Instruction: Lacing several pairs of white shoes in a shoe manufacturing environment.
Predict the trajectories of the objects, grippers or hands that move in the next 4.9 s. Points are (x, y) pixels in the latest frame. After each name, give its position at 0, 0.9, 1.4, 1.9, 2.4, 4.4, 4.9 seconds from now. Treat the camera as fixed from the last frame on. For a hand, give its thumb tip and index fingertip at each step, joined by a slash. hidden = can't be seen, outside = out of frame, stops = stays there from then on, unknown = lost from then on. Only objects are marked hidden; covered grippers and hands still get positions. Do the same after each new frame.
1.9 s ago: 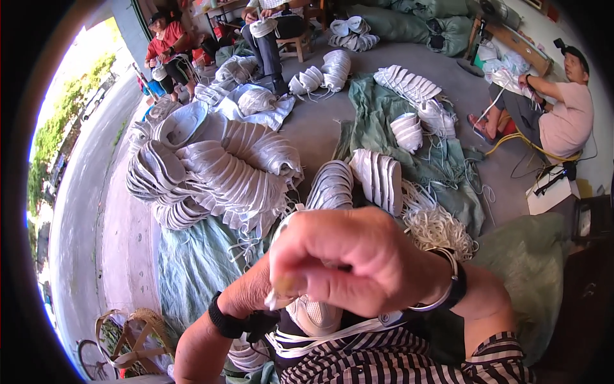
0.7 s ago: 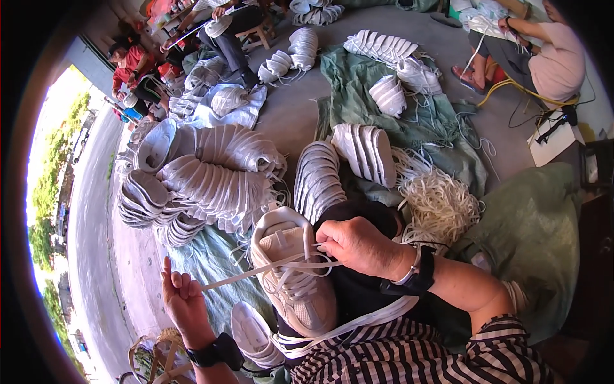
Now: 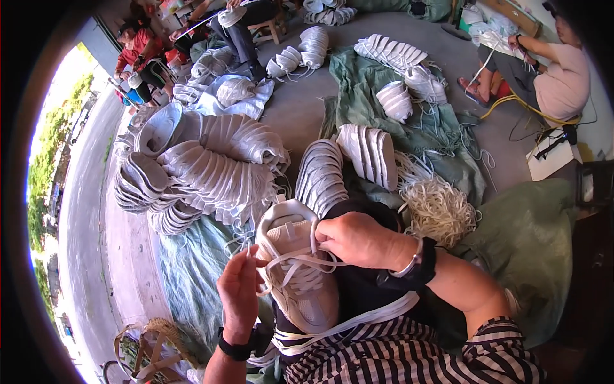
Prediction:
nested laced white shoe uppers: (297, 269) (297, 267) (298, 267) (296, 271) (295, 268) (260, 291) (222, 301)
white mesh sneaker upper: hidden hidden hidden hidden hidden (310, 284) (289, 292)
flat white shoelace: (296, 263) (304, 260) (304, 262) (301, 268) (311, 248) (223, 288) (199, 307)
left hand: (250, 260)/(259, 256) (267, 259)/(274, 263) (277, 257)/(281, 264) (281, 252)/(274, 259) (270, 248)/(283, 260) (213, 263)/(224, 248) (191, 271)/(205, 244)
right hand: (323, 243)/(319, 237) (311, 203)/(313, 202) (301, 233)/(297, 228) (293, 251)/(280, 244) (352, 186)/(354, 185) unknown

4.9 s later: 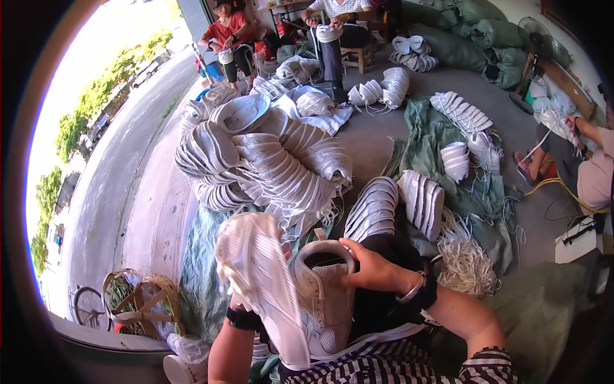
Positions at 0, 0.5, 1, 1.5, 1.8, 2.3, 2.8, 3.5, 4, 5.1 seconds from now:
nested laced white shoe uppers: (261, 283) (304, 237) (224, 211) (320, 241) (250, 207) (239, 202) (203, 163) hidden hidden hidden
white mesh sneaker upper: (324, 296) (363, 278) (403, 257) (401, 335) (430, 291) (423, 271) (391, 356) (344, 269) (338, 282) (349, 267)
flat white shoelace: (234, 280) (231, 244) (196, 217) (316, 230) (227, 206) (216, 203) (176, 179) hidden hidden hidden
left hand: (243, 246)/(263, 229) (236, 239)/(254, 219) (200, 235)/(213, 215) (277, 220)/(287, 215) (228, 222)/(241, 210) (221, 224)/(236, 213) (185, 207)/(193, 192) (308, 224)/(330, 230) (343, 276)/(322, 235) (342, 289)/(329, 250)
right hand: (339, 282)/(339, 242) (328, 281)/(329, 232) (421, 234)/(420, 218) (392, 296)/(377, 293) (454, 255)/(446, 250) (438, 241)/(433, 225) (405, 332)/(385, 324) (373, 231)/(369, 223) (350, 252)/(347, 238) (380, 281)/(382, 269)

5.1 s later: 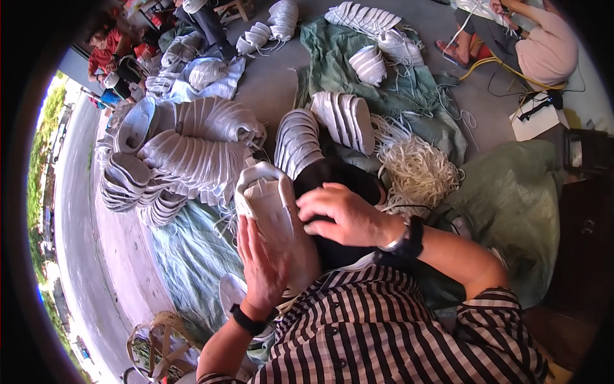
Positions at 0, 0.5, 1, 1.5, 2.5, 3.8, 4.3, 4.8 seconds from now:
flat white shoelace: hidden (322, 286) (334, 280) (362, 237) (314, 244) (287, 204) (296, 257) (304, 299)
left hand: (282, 252)/(248, 222) (299, 309)/(290, 300) (290, 303)/(288, 296) (284, 293)/(294, 301) (285, 272)/(295, 274) (269, 196)/(255, 172) (285, 227)/(246, 201) (280, 319)/(280, 316)
right hand: (312, 231)/(307, 218) (362, 276)/(359, 273) (384, 270)/(387, 264) (441, 151)/(439, 160) (359, 209)/(346, 207) (289, 203)/(288, 202) (269, 195)/(268, 195) (331, 262)/(320, 260)

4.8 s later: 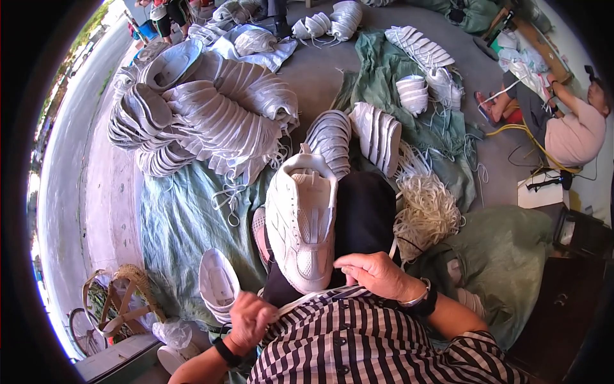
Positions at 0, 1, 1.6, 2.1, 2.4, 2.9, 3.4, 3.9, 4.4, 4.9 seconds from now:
flat white shoelace: (307, 297) (318, 245) (317, 243) (320, 240) (317, 240) (317, 238) (343, 237) (312, 242) (328, 236) (330, 252)
left hand: (271, 310)/(273, 308) (310, 249)/(297, 245) (308, 250)/(298, 241) (305, 250)/(310, 240) (304, 243)/(304, 240) (130, 240)/(132, 231) (114, 211)/(116, 205) (93, 270)/(92, 263) (316, 227)/(315, 217) (321, 239)/(320, 238)
right hand: (347, 268)/(336, 263) (335, 241)/(336, 238) (330, 241)/(328, 235) (331, 242)/(333, 238) (327, 245)/(329, 238) (461, 238)/(439, 249) (571, 222)/(565, 209) (565, 274)/(565, 270) (346, 225)/(346, 225) (338, 244)/(344, 245)

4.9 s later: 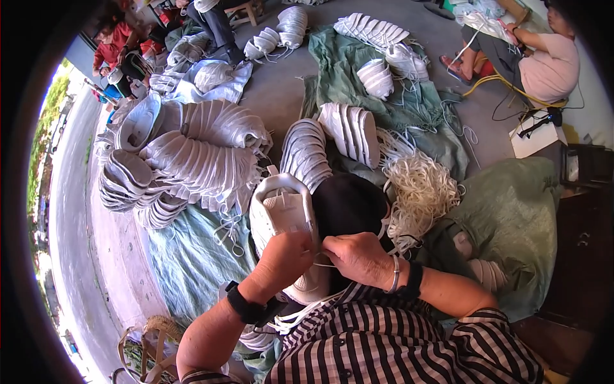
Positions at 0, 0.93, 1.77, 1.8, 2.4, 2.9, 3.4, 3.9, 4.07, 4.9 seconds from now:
flat white shoelace: (321, 261) (274, 264) hidden hidden hidden (311, 245) (354, 233) (304, 251) (315, 253) (315, 256)
left hand: (310, 251)/(310, 250) (325, 243)/(321, 242) (318, 237)/(313, 240) (319, 237)/(313, 240) (316, 245)/(310, 247) (289, 236)/(289, 231) (294, 251)/(290, 229) (281, 262)/(282, 255) (280, 263)/(282, 259) (286, 268)/(285, 269)
right hand: (327, 251)/(333, 251) (330, 247)/(337, 251) (333, 244)/(333, 237) (332, 244)/(332, 238) (327, 247)/(328, 243) (312, 246)/(313, 235) (496, 128)/(494, 132) (325, 247)/(331, 251) (362, 272)/(367, 273) (326, 234)/(319, 232)

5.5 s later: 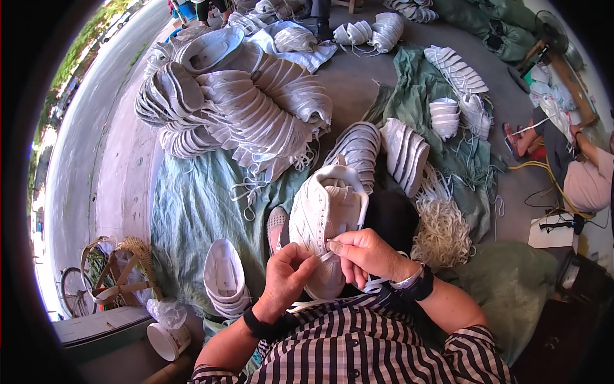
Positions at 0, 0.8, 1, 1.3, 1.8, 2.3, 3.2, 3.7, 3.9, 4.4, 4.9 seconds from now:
white mesh sneaker upper: (327, 228) (326, 221) (329, 218) (326, 216) (335, 212) (330, 217) (324, 229) (324, 229) (324, 229) (330, 228) (322, 226)
flat white shoelace: (326, 256) (325, 247) hidden hidden hidden hidden (350, 209) (347, 229) (345, 233) (477, 190) (484, 195)
left hand: (313, 259)/(310, 263) (320, 254)/(317, 249) (324, 247)/(324, 233) (329, 245)/(331, 234) (330, 249)/(327, 242) (330, 248)/(325, 245) (339, 216)/(345, 215) (341, 216)/(341, 213) (343, 245)/(336, 205) (340, 270)/(339, 219) (391, 233)/(396, 238)
right hand: (335, 245)/(331, 260) (329, 255)/(320, 253) (331, 252)/(327, 248) (335, 247)/(337, 246) (340, 238)/(340, 233) (341, 241)/(338, 237) (367, 185)/(364, 184) (346, 196)/(323, 199) (355, 177)/(336, 190) unknown

